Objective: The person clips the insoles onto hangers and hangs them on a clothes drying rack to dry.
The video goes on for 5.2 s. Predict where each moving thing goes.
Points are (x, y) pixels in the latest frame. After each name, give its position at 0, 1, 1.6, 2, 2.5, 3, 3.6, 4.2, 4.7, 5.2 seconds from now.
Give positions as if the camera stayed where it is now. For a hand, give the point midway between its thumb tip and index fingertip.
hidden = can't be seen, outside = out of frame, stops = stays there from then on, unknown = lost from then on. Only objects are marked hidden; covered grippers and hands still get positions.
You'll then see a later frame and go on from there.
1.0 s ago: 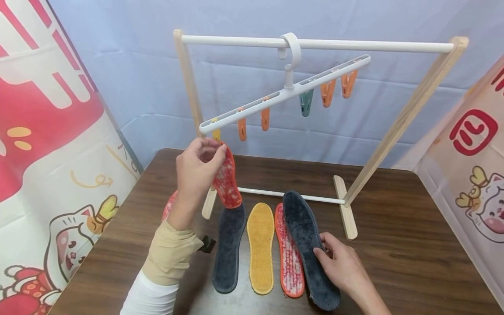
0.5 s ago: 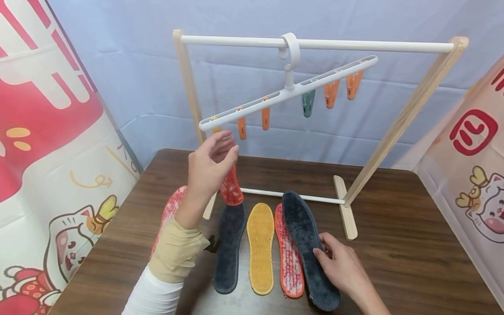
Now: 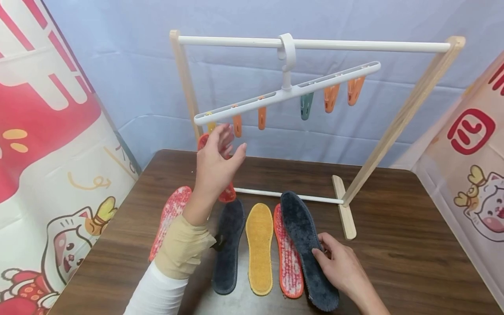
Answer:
dark gray fleece insole: (308, 250) (306, 249) (305, 251) (301, 248) (297, 245) (293, 243) (289, 240) (282, 236) (282, 233) (279, 229)
left hand: (244, 134) (248, 117) (252, 119) (252, 120) (251, 122) (248, 119) (248, 118) unknown
right hand: (318, 246) (317, 245) (316, 247) (312, 245) (307, 242) (304, 240) (300, 238) (294, 234) (293, 232) (291, 228)

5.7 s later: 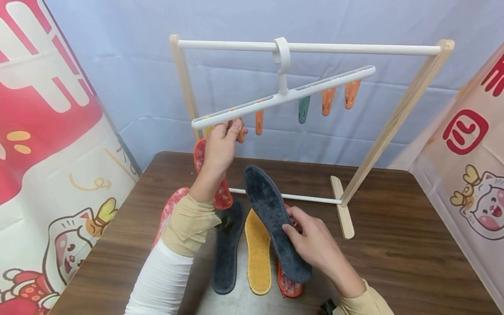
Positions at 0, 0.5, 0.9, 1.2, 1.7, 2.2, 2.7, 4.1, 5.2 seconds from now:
dark gray fleece insole: (276, 223) (273, 217) (270, 213) (268, 211) (265, 205) (262, 202) (260, 199) (255, 194) (251, 194)
right hand: (288, 221) (284, 215) (282, 212) (281, 210) (277, 206) (275, 203) (273, 201) (267, 195) (261, 198)

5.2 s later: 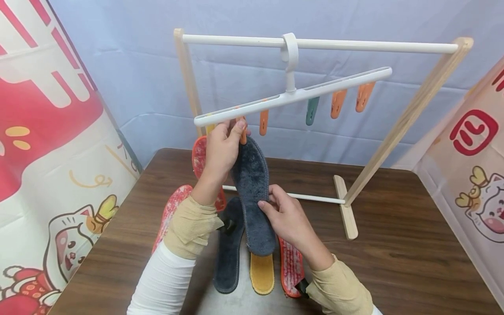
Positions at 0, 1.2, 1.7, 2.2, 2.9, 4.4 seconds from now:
dark gray fleece insole: (255, 194) (253, 180) (253, 173) (251, 171) (251, 169) (246, 165)
right hand: (266, 199) (269, 195) (273, 194) (276, 199) (283, 203) (289, 213)

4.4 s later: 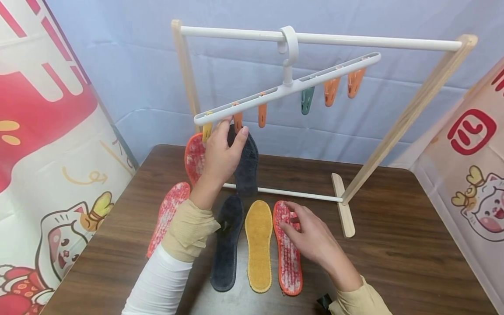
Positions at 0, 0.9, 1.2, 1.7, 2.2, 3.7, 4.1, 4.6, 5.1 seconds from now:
left hand: (246, 119) (244, 122) (243, 125) (243, 127) (247, 130) (259, 131) stops
right hand: (288, 211) (296, 219) (297, 221) (299, 224) (300, 226) (300, 235) (299, 236) (300, 239) (298, 243)

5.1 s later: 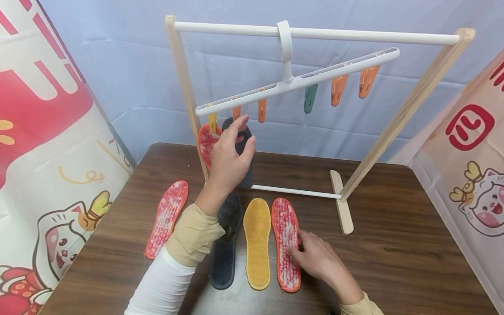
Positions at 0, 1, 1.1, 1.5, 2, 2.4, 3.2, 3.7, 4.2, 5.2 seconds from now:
left hand: (257, 127) (258, 128) (258, 128) (261, 126) (263, 121) (266, 117) (269, 105) (275, 103) (274, 111) (275, 110)

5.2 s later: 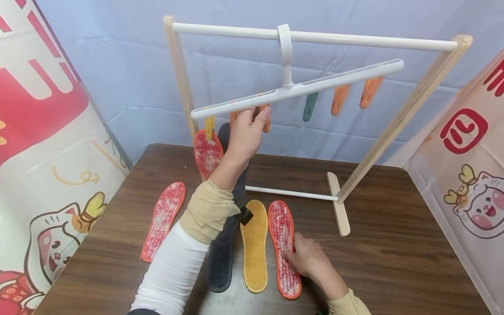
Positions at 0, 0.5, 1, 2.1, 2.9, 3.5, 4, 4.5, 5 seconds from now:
red and white patterned insole: (284, 249) (284, 248) (286, 244) (288, 236) (288, 232) (286, 228) (284, 225) stops
right hand: (293, 249) (292, 248) (292, 241) (296, 231) (296, 228) (294, 223) (292, 222) stops

